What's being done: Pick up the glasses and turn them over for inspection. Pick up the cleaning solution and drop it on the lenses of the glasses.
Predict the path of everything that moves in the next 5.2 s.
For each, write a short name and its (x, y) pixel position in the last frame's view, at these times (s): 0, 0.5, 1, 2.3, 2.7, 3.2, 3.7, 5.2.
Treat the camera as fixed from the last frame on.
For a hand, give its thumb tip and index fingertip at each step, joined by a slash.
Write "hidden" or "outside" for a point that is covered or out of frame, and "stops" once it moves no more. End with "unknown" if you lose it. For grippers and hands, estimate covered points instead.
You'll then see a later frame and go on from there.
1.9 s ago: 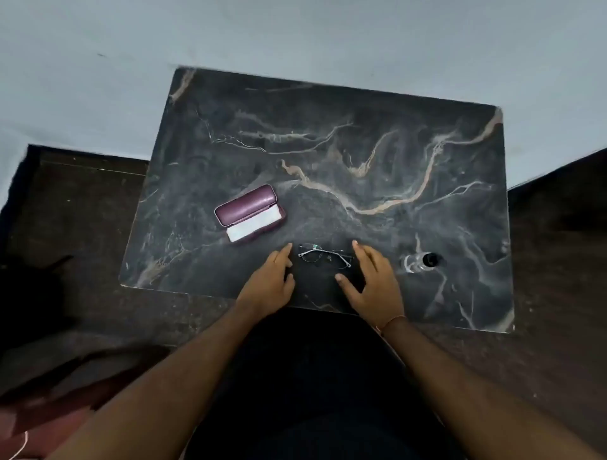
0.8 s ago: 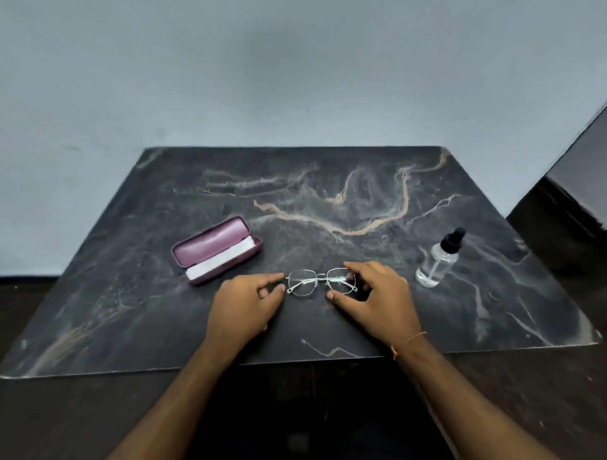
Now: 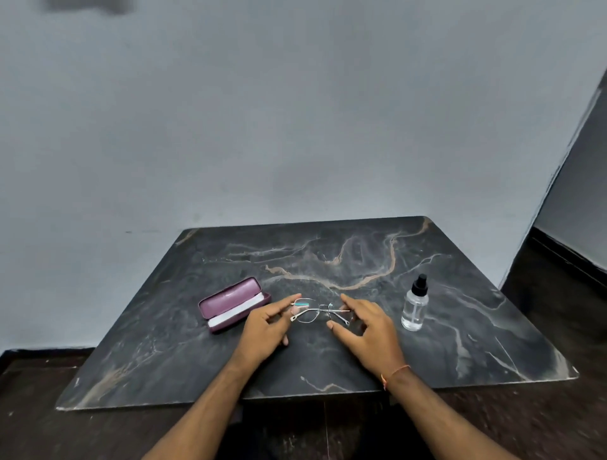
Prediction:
metal-framed glasses: (320, 310) (322, 306) (324, 305) (327, 308) (332, 311) (330, 309) (322, 298) (312, 291)
clear spray bottle with black cap: (414, 304) (414, 304) (414, 304) (414, 304) (414, 304) (414, 304) (414, 304) (346, 303)
left hand: (295, 310)/(302, 297) (293, 302)/(303, 295) (289, 307)/(293, 303) (296, 308)/(299, 316) (298, 319)/(306, 319) (300, 311)/(304, 321) (292, 301)/(295, 315) (282, 295)/(287, 306)
right hand: (330, 325)/(341, 296) (330, 315)/(341, 286) (334, 311)/(350, 280) (355, 301)/(354, 286) (358, 298)/(356, 286) (354, 301)/(356, 287) (404, 304)/(443, 286) (336, 304)/(340, 269)

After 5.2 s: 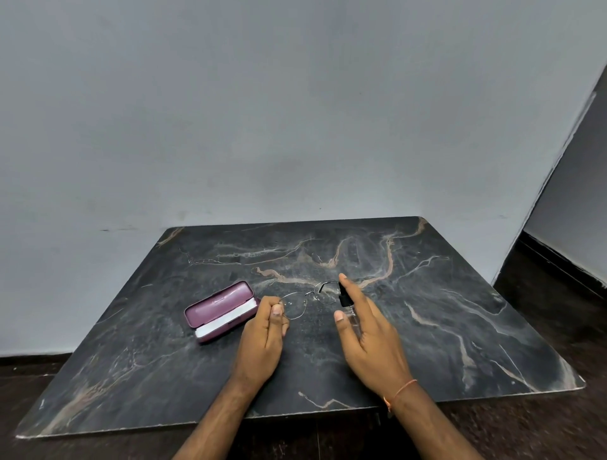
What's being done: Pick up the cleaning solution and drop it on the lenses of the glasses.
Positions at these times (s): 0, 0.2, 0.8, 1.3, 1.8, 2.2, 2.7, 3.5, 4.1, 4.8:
metal-framed glasses: (310, 299) (310, 299) (311, 301) (311, 302) (311, 301) (314, 302) (314, 303) (345, 317) (346, 355) (350, 354)
clear spray bottle with black cap: (349, 313) (349, 315) (346, 318) (327, 326) (308, 340) (343, 329) (398, 325) (431, 341) stops
left hand: (277, 303)/(282, 314) (277, 304)/(283, 314) (276, 305)/(281, 317) (278, 306)/(283, 317) (279, 305)/(285, 316) (279, 306)/(283, 319) (278, 306)/(283, 318) (296, 319)/(306, 325) (294, 328)/(309, 317) (363, 403)/(358, 381)
right hand: (338, 314)/(342, 276) (336, 315)/(342, 277) (334, 319)/(335, 286) (317, 329)/(323, 283) (300, 340)/(300, 301) (330, 325)/(345, 285) (376, 317)/(392, 298) (324, 309)/(304, 321) (320, 276)/(305, 283) (345, 263)/(345, 287)

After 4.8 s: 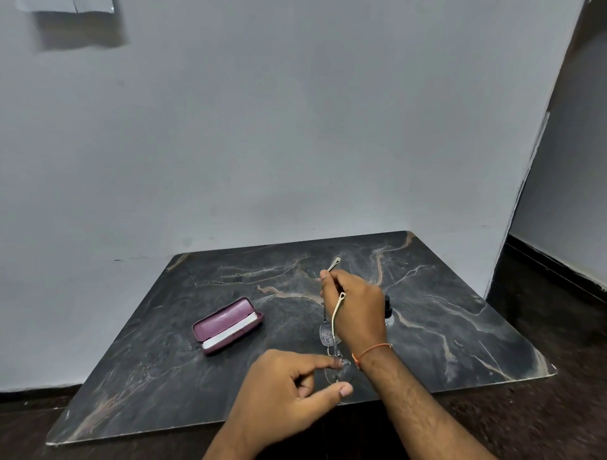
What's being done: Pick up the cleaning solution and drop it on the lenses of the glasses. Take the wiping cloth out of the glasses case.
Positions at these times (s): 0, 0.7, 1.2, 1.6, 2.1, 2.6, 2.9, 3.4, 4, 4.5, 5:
metal-framed glasses: (334, 346) (289, 331) (295, 327) (303, 331) (301, 329) (293, 330) (300, 330) (302, 330) stops
clear spray bottle with black cap: (389, 318) (389, 318) (389, 318) (377, 311) (315, 335) (299, 335) (319, 328) (329, 334) (340, 332) (402, 319) (401, 318)
left hand: (342, 383)/(340, 368) (260, 315)/(264, 315) (274, 313)/(278, 309) (280, 319)/(284, 313) stops
right hand: (327, 270)/(329, 291) (336, 285)/(332, 305) (371, 324)/(379, 310) (365, 327)/(393, 290) (313, 343)/(319, 309) (295, 340)/(292, 314) (315, 329)/(316, 298) (321, 333)/(318, 314) (332, 335)/(329, 306) (387, 313)/(395, 300) (405, 305)/(395, 312)

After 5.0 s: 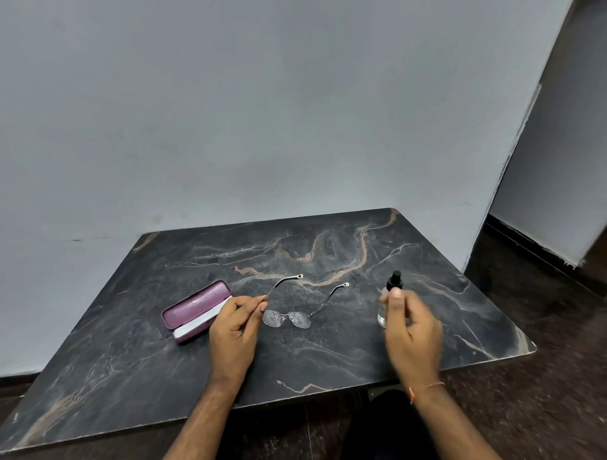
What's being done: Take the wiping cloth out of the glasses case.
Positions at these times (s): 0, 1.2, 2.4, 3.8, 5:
metal-framed glasses: (286, 318) (300, 298) stops
white wiping cloth: (201, 319) (201, 319) (201, 319) (203, 316) (291, 339)
left hand: (262, 305)/(266, 296) (263, 314)/(274, 311) (172, 326)/(168, 308) (191, 331)/(173, 308) (280, 326)/(288, 304)
right hand: (395, 289)/(383, 295) (344, 318)/(339, 323) (278, 316)/(276, 309) (224, 308)/(230, 312) (295, 326)/(296, 314)

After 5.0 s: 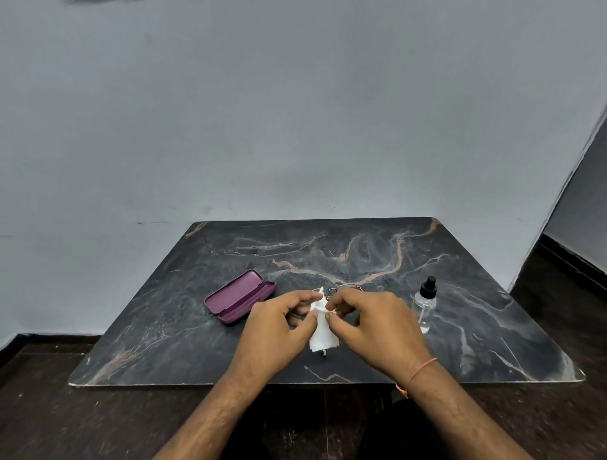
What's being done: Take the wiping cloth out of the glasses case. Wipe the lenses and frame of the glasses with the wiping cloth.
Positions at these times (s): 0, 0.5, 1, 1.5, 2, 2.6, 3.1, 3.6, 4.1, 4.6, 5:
white wiping cloth: (322, 324) (323, 326) (326, 330) (335, 320) (335, 330) (358, 324) (340, 299) (324, 302) (325, 301) (321, 307) (322, 308)
left hand: (313, 313)/(321, 293) (308, 307)/(318, 289) (318, 320)/(323, 305) (323, 314)/(322, 314) (316, 314)/(319, 310) (309, 305)/(312, 289) (312, 302)/(311, 297) (315, 312)/(314, 310) stops
right hand: (327, 312)/(328, 303) (332, 309)/(339, 293) (330, 320)/(335, 294) (332, 326)/(337, 287) (334, 326)/(334, 319) (355, 322)/(357, 316) (338, 301)/(340, 294) (327, 307)/(322, 302) (327, 305)/(321, 301) (328, 315)/(319, 310) (329, 317)/(322, 311)

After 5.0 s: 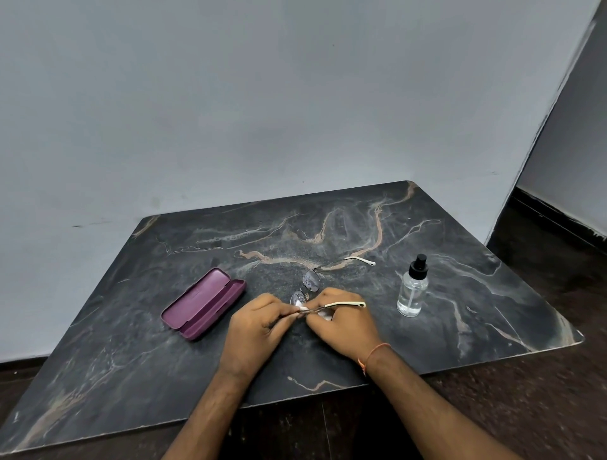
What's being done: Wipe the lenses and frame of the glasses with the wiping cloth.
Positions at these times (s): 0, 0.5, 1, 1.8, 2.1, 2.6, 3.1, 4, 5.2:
metal-framed glasses: (306, 290) (307, 289) (304, 290) (307, 291) (301, 286) (308, 291) (305, 301) stops
white wiping cloth: (301, 304) (301, 302) (300, 298) (304, 305) (307, 300) (309, 301) (325, 288) (313, 293) (320, 298)
right hand: (310, 313)/(302, 307) (305, 308)/(300, 306) (301, 301)/(296, 294) (307, 311)/(300, 306) (311, 303)/(305, 301) (314, 303)/(308, 299) (324, 289)/(321, 283) (318, 294)/(309, 284) (323, 298)/(323, 302)

